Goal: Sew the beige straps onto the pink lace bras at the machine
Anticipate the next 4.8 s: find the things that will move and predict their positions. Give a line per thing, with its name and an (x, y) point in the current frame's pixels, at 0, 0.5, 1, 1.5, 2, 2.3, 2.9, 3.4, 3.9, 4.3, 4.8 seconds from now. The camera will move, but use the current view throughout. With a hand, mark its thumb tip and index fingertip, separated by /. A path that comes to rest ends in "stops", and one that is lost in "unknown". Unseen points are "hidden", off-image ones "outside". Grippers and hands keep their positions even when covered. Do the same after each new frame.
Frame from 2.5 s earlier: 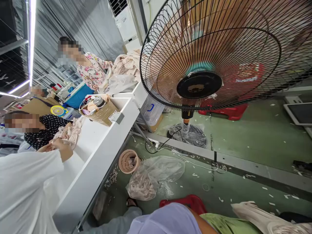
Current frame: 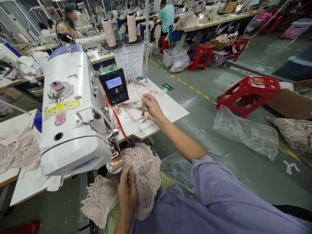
pink lace bra: (144, 179) (148, 177) (142, 184) (128, 175) (127, 186) (130, 192) (127, 185) (127, 181) stops
beige strap: (145, 112) (147, 175) (139, 170) (125, 152) hidden hidden hidden hidden hidden hidden (115, 161)
left hand: (133, 175)/(132, 168) (150, 187)/(152, 197) (142, 176)/(148, 186) (116, 173)/(117, 163) (117, 174)/(118, 164) (122, 178)/(127, 170) (117, 170)/(121, 163) (118, 169)/(121, 163) (117, 171)/(120, 164) (118, 169)/(122, 164) (115, 174)/(117, 168)
right hand: (140, 98)/(142, 101) (141, 143)/(141, 150) (138, 156)/(134, 165) (124, 152)/(125, 154) (116, 148)/(119, 148) (117, 149)/(121, 148) unknown

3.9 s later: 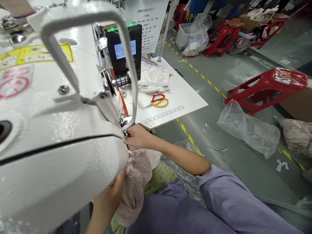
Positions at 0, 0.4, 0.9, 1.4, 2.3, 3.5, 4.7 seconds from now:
pink lace bra: (136, 179) (136, 178) (134, 176) (134, 175) (131, 173) (131, 168) (128, 171)
left hand: (123, 167)/(125, 157) (124, 165)/(127, 158) (119, 170)/(121, 162) (121, 169)/(123, 161) (117, 167)/(118, 158) (112, 166)/(113, 157) (111, 166)/(111, 182)
right hand: (120, 139)/(124, 138) (120, 138)/(122, 137) (116, 138)/(117, 136) (119, 136)/(119, 135) (121, 137)/(122, 136) (121, 135)/(117, 134) unknown

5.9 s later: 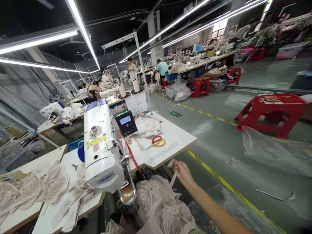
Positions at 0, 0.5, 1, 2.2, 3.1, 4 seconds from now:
pink lace bra: hidden hidden (157, 205) (152, 204) (145, 209) (149, 214)
beige strap: (171, 185) (158, 188) (150, 222) (142, 226) (139, 233) (146, 209)
right hand: (174, 160)/(178, 164) (163, 179)/(165, 179) (154, 231)/(150, 220) outside (140, 231)/outside (143, 212)/(142, 216)

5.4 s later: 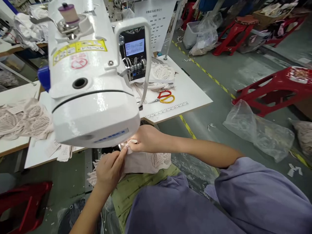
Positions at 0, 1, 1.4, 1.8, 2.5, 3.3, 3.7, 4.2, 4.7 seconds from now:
pink lace bra: (145, 159) (146, 158) (148, 153) (147, 151) (149, 150) (145, 156) (130, 183) (137, 166) (140, 165)
beige strap: (131, 143) (133, 143) hidden hidden hidden hidden (110, 165) (123, 164) (121, 163)
left hand: (120, 156)/(126, 148) (126, 153)/(129, 144) (127, 151)/(128, 144) (126, 152)/(128, 144) (124, 152)/(126, 143) (126, 158)/(127, 156) (111, 177)/(115, 183) (117, 167)/(121, 165) (117, 167)/(122, 168)
right hand: (132, 143)/(140, 145) (137, 145)/(130, 136) (134, 136)/(127, 135) (134, 134)/(125, 133) (134, 134)/(126, 133) (141, 152)/(142, 154) (115, 189)/(111, 176) (122, 171)/(122, 170) (121, 167)/(120, 165)

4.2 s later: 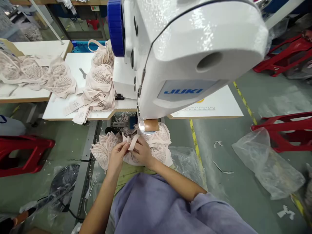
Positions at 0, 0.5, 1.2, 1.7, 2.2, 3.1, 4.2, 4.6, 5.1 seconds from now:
pink lace bra: (146, 148) (152, 147) (162, 144) (155, 143) (153, 143) (154, 141) (168, 142) (170, 141) (167, 136)
beige strap: (133, 142) (133, 139) (140, 135) (138, 136) (138, 139) (137, 136) (166, 139) (158, 126) hidden
red and yellow scissors: (199, 101) (199, 101) (195, 95) (164, 152) (159, 150) (156, 151) (190, 96) stops
left hand: (128, 143)/(129, 143) (130, 142)/(133, 145) (143, 139)/(140, 141) (139, 139)/(140, 140) (137, 140)/(139, 145) (137, 139)/(137, 144) (164, 142)/(156, 151) (153, 133)/(152, 130) (146, 128)/(144, 125)
right hand: (130, 148)/(130, 147) (134, 143)/(131, 141) (196, 98)/(194, 94) (164, 163)/(162, 150) (159, 157)/(157, 147) (157, 156)/(155, 147) (171, 145)/(155, 139) (163, 114)/(163, 114) (155, 106)/(159, 108)

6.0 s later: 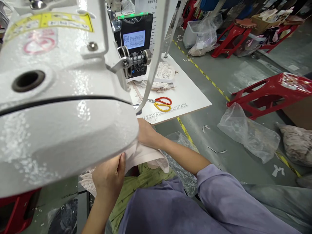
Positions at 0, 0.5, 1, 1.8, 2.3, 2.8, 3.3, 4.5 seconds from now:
pink lace bra: (144, 157) (142, 156) (144, 153) (144, 158) (144, 164) (140, 176) (143, 177) (143, 182)
beige strap: hidden hidden (122, 148) (122, 149) (139, 157) (147, 184) (148, 188) (149, 194)
left hand: (122, 155)/(122, 153) (119, 157)/(117, 150) (125, 156)/(125, 151) (120, 160)/(122, 154) (134, 175)/(128, 162) (129, 182)/(130, 178) (131, 195)/(134, 195) (133, 202)/(131, 200)
right hand: (125, 129)/(130, 130) (123, 129)/(124, 129) (124, 128)/(125, 127) (129, 131)/(130, 133) (139, 167)/(137, 165) (144, 198)/(142, 199) (148, 205)/(145, 201) (148, 212)/(145, 211)

